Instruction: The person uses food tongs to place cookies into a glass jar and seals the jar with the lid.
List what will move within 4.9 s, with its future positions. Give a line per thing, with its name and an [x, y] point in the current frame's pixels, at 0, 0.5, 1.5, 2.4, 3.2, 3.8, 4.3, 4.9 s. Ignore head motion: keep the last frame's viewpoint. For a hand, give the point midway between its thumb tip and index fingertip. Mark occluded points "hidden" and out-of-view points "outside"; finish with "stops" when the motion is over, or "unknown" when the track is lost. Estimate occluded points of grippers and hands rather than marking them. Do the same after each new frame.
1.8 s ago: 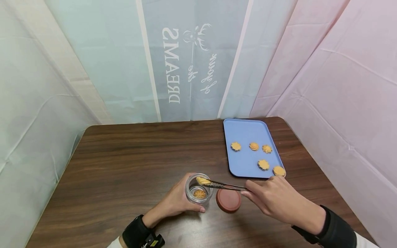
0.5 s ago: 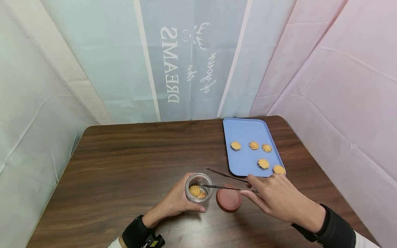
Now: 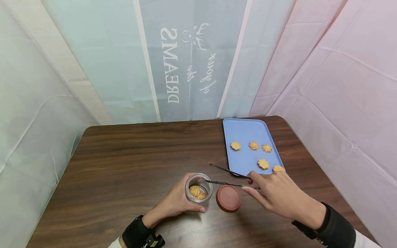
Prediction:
metal food tongs: [234, 178] [239, 172] [247, 157] [251, 152] [254, 151] [254, 152] [251, 152] [249, 152]
right hand: [251, 189] [254, 184] [260, 169] [267, 163] [269, 161] [268, 162] [265, 162] [263, 161]

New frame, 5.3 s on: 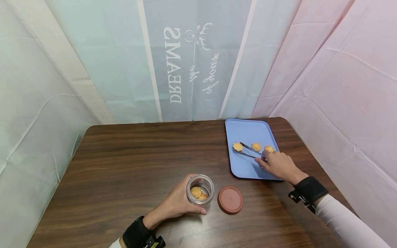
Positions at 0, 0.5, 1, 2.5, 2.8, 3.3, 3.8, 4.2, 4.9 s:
metal food tongs: [251, 152] [250, 151] [249, 152] [251, 150] [250, 151] [245, 153] [242, 157] [238, 160] [232, 173]
flower-shaped golden cookie: [238, 147] [238, 146] [238, 146] [239, 145] [237, 145] [231, 148] [227, 149] [222, 153] [212, 167]
right hand: [264, 162] [263, 161] [264, 162] [267, 162] [267, 164] [262, 165] [260, 168] [257, 171] [249, 183]

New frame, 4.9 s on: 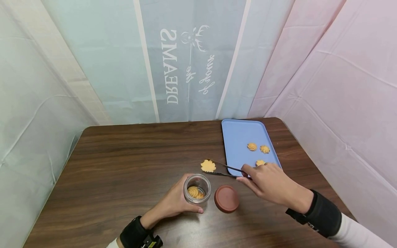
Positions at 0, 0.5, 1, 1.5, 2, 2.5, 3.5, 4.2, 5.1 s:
metal food tongs: [228, 172] [224, 182] [223, 186] [226, 181] [233, 173] [244, 164] [259, 155] [266, 159] [272, 165]
flower-shaped golden cookie: [208, 166] [202, 179] [200, 183] [196, 193] stops
right hand: [245, 181] [243, 192] [243, 196] [242, 191] [248, 182] [258, 173] [274, 166] [282, 170] [287, 176]

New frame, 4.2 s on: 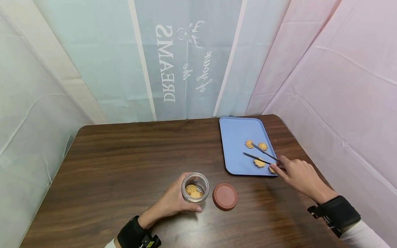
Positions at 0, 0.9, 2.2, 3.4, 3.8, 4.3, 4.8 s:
metal food tongs: [264, 156] [270, 163] [272, 168] [273, 166] [272, 164] [270, 162] [265, 161]
flower-shaped golden cookie: [259, 163] [259, 163] [260, 161] [260, 159] [259, 157] [257, 155] [251, 154]
right hand: [280, 167] [285, 174] [285, 179] [286, 178] [286, 175] [285, 173] [282, 175]

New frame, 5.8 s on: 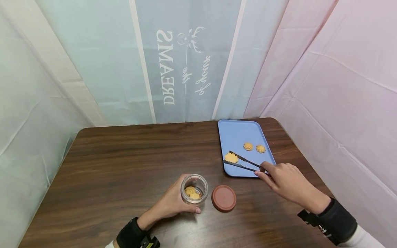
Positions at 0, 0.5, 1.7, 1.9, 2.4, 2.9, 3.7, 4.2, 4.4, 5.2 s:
metal food tongs: [247, 165] [236, 171] [219, 184] [219, 184] [220, 182] [229, 175] [249, 161] [261, 159] [266, 160] [281, 172]
flower-shaped golden cookie: [231, 158] [219, 164] [198, 182] [198, 189] stops
right hand: [263, 176] [253, 180] [236, 194] [235, 193] [237, 191] [244, 183] [263, 172] [276, 171] [281, 171] [296, 184]

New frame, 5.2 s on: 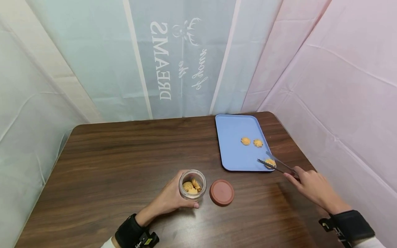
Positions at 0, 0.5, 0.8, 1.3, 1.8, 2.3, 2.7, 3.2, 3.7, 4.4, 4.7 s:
metal food tongs: [279, 166] [281, 169] [281, 169] [281, 169] [278, 169] [277, 167] [275, 166] [273, 164] [271, 161] [263, 158] [259, 157]
round golden cookie: [270, 163] [270, 163] [271, 163] [269, 161] [266, 160] [265, 159] [262, 157] [259, 155] [257, 152] [247, 148] [242, 148]
right hand: [294, 178] [297, 182] [298, 183] [298, 182] [296, 181] [294, 180] [293, 179] [290, 177] [287, 174] [280, 170] [277, 170]

